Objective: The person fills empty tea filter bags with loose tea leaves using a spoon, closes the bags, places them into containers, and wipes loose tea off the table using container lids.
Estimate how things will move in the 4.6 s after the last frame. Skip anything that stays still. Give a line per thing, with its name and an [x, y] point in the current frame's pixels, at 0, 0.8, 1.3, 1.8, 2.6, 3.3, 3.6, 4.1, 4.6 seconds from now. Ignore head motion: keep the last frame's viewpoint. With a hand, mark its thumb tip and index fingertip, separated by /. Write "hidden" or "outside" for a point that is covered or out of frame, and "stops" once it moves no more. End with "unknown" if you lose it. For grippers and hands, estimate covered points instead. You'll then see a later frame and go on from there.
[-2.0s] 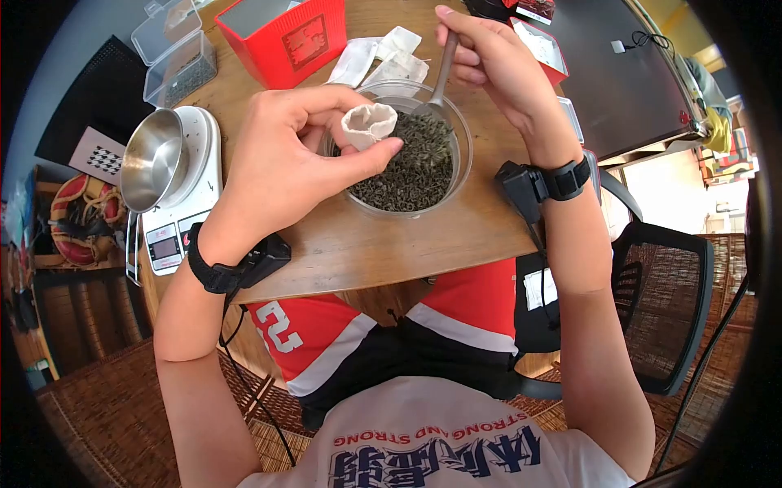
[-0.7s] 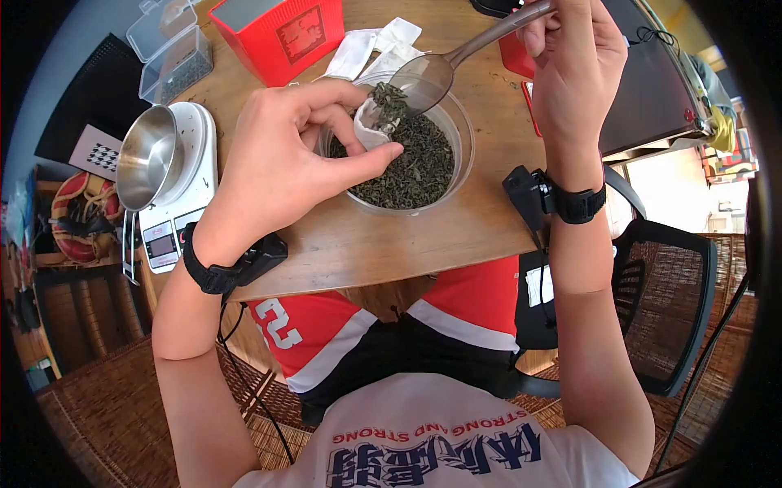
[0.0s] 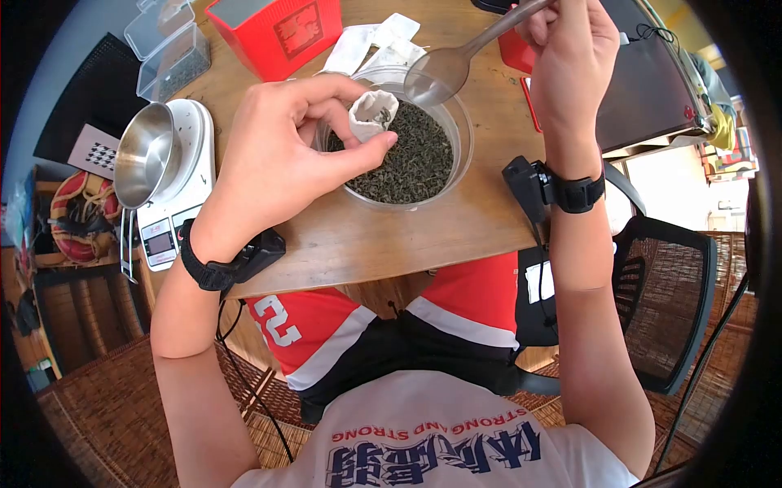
translucent brown plastic spoon: [472, 48] [423, 98] [442, 79] [458, 38] [464, 54] [469, 60] [474, 62] [418, 100] [457, 66]
left hand: [375, 141]/[366, 111] [367, 121]/[367, 111] [375, 137]/[368, 111] [379, 147]/[365, 107] [378, 146]/[366, 106] [379, 145]/[368, 105] [375, 137]/[366, 106] [370, 122]/[368, 112] [375, 133]/[369, 110]
right hand: outside [410, 12]/[419, 55] outside/[442, 31] outside outside/[560, 9] [648, 16]/[573, 24] outside/[534, 13] [409, 13]/[414, 62] outside/[473, 16]

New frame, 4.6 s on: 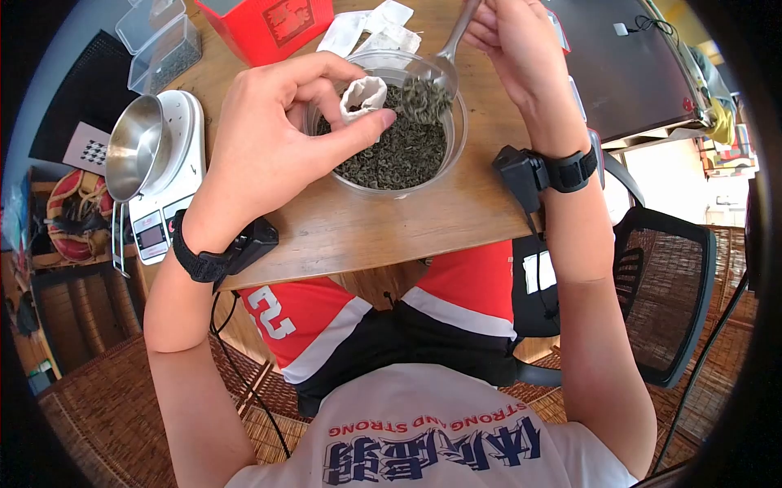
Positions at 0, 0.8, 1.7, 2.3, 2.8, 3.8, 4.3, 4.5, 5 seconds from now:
translucent brown plastic spoon: [450, 49] [458, 34] [414, 72] [421, 80] [478, 37] [457, 28] [445, 50] [463, 29] [425, 85]
right hand: outside outside outside/[428, 21] [410, 0]/[414, 39] outside outside outside outside outside/[422, 40]

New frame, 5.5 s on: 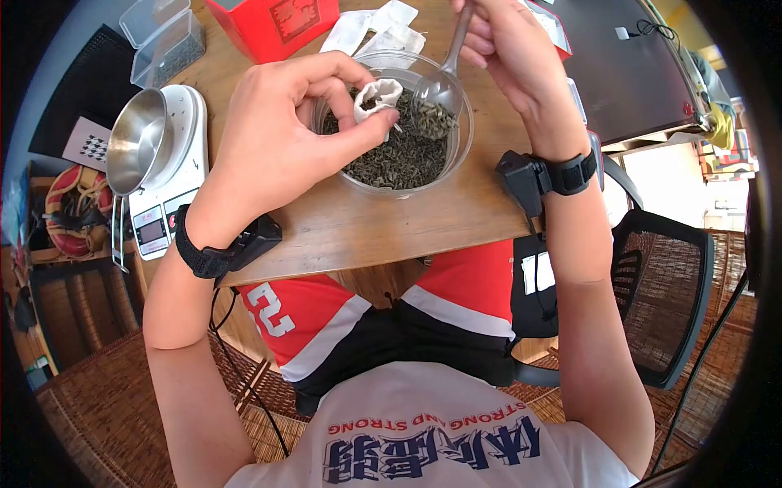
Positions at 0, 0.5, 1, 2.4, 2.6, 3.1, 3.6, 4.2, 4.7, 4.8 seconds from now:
translucent brown plastic spoon: [452, 59] [459, 31] [455, 58] [425, 78] [408, 85] stops
white drawstring tea filter bag: [378, 101] [374, 113] [378, 111] [379, 113] [383, 108] [328, 35] [356, 76] [378, 101] [358, 122] [369, 132]
left hand: [373, 117]/[364, 94] [377, 130]/[360, 87] [377, 128]/[364, 90] [372, 128]/[356, 107] [367, 107]/[356, 95] [291, 26]/[296, 31] [325, 66]/[320, 72] [352, 85]/[343, 102] [356, 87]/[326, 112] [366, 101]/[338, 105]
right hand: outside/[456, 9] outside [634, 7]/[542, 10] [422, 11]/[444, 22] outside outside outside [407, 117]/[422, 73] [404, 67]/[413, 56] [408, 70]/[415, 64]

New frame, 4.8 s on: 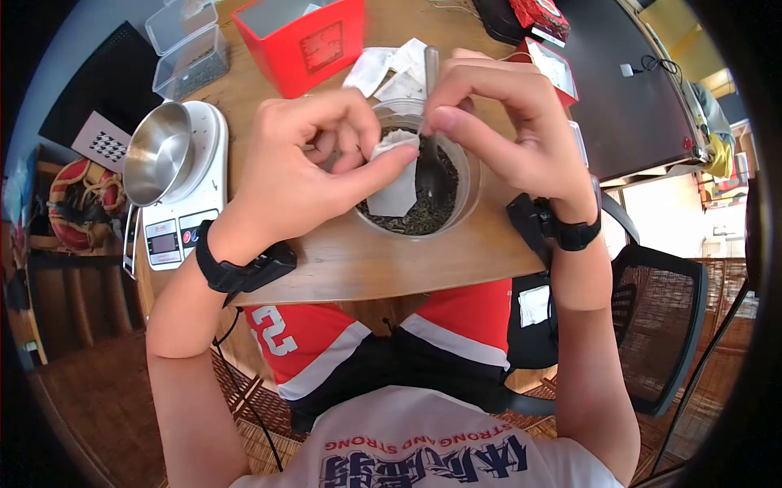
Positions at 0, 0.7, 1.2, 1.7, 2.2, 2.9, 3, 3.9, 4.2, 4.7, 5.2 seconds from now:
white drawstring tea filter bag: [393, 179] [390, 173] [392, 170] [393, 160] [391, 165] [388, 162] [387, 170] outside outside hidden hidden
white drawstring tea filter bag: [404, 85] [404, 85] [404, 85] [404, 85] [404, 85] [404, 85] [404, 85] [404, 85] [404, 85] [416, 72] [408, 126]
left hand: [392, 148]/[366, 150] [378, 131]/[374, 136] [382, 131]/[382, 129] [386, 130]/[384, 128] [378, 135]/[374, 134] [387, 145]/[391, 134] [386, 142]/[386, 135] [250, 4]/outside [284, 10]/outside [343, 69]/[327, 25] [375, 121]/[363, 90]
right hand: [434, 126]/[440, 120] [455, 96]/[467, 96] [442, 108]/[437, 96] [434, 120]/[435, 104] [454, 103]/[454, 102] [445, 130]/[447, 124] [456, 126]/[457, 123] [477, 34]/[460, 45] [453, 62]/[450, 62] [458, 65]/[448, 54] [478, 84]/[457, 70]

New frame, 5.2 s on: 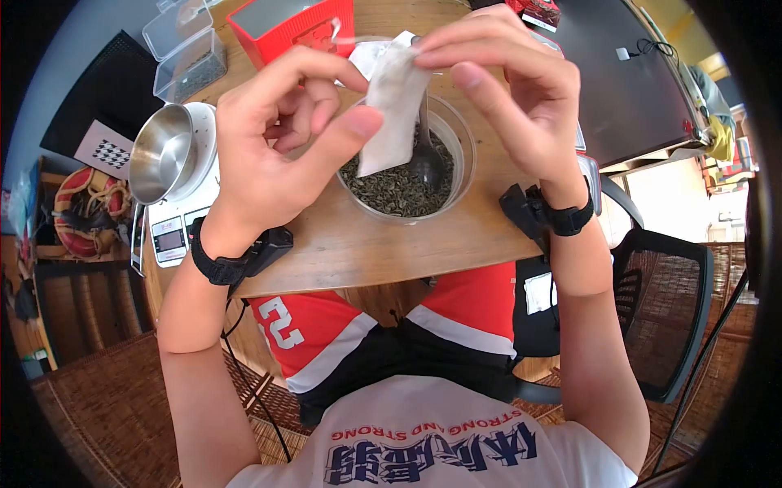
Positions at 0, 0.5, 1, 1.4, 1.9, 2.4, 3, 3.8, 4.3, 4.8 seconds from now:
translucent brown plastic spoon: [424, 122] [424, 122] [424, 122] [424, 122] [424, 117] [428, 97] [426, 101] [456, 68] [459, 56] [490, 52]
white drawstring tea filter bag: [393, 110] [385, 125] [400, 130] [376, 142] [383, 133] [388, 143] [381, 138] [369, 142] [352, 147] [331, 158]
left hand: [363, 108]/[350, 80] [374, 115]/[358, 124] [405, 175]/[396, 99] [393, 171]/[375, 129] [393, 173]/[386, 125] [404, 174]/[390, 126] [399, 169]/[385, 122] [392, 165]/[364, 140] [400, 167]/[361, 137] [364, 162]/[333, 121]
right hand: [459, 67]/[437, 55] [421, 105]/[426, 85] [423, 126]/[423, 112] [422, 131]/[417, 105] [417, 68]/[421, 67] [434, 52]/[439, 74] [435, 54]/[428, 82] [512, 12]/[491, 30] [530, 6]/[502, 27] [552, 8]/[529, 33]

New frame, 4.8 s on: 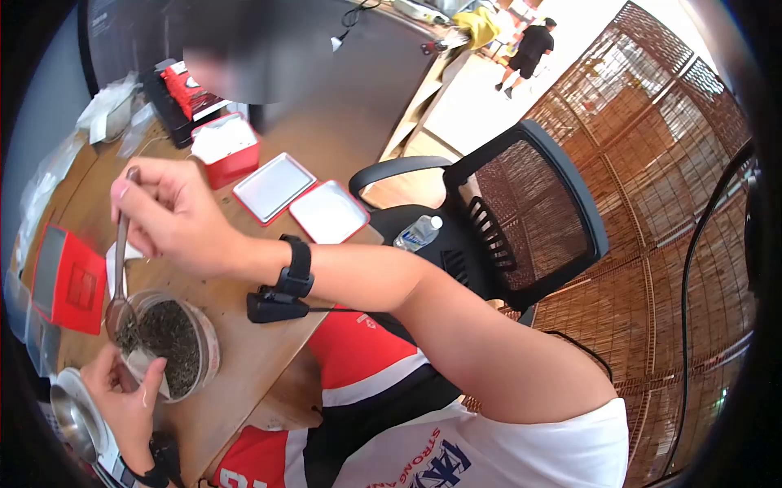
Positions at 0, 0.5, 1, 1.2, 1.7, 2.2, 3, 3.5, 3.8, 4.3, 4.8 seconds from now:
translucent brown plastic spoon: [120, 262] [130, 253] [139, 262] [138, 277] [143, 308] [154, 303] [124, 282] [143, 298] [145, 306] [146, 304] [172, 281]
white drawstring tea filter bag: [144, 370] [137, 361] [135, 365] [137, 355] [140, 354] [139, 354] [145, 356] [142, 353] [142, 352] [150, 360] [150, 360]
left hand: [155, 363]/[121, 351] [142, 361]/[116, 335] [145, 365]/[121, 342] [154, 357]/[125, 338] [152, 355]/[133, 350] [151, 356]/[132, 348] [156, 359]/[130, 342] [153, 357]/[131, 342] [156, 362]/[128, 338] [162, 448]/[121, 384] outside
right hand: [118, 182]/[124, 220] [126, 175]/[136, 208] [132, 179]/[143, 212] [133, 181]/[139, 208] [114, 283]/[133, 285] [116, 257]/[134, 281] [127, 183]/[126, 217] [112, 218]/[125, 245] [112, 239]/[127, 265] [110, 242]/[127, 265] [142, 218]/[148, 234]

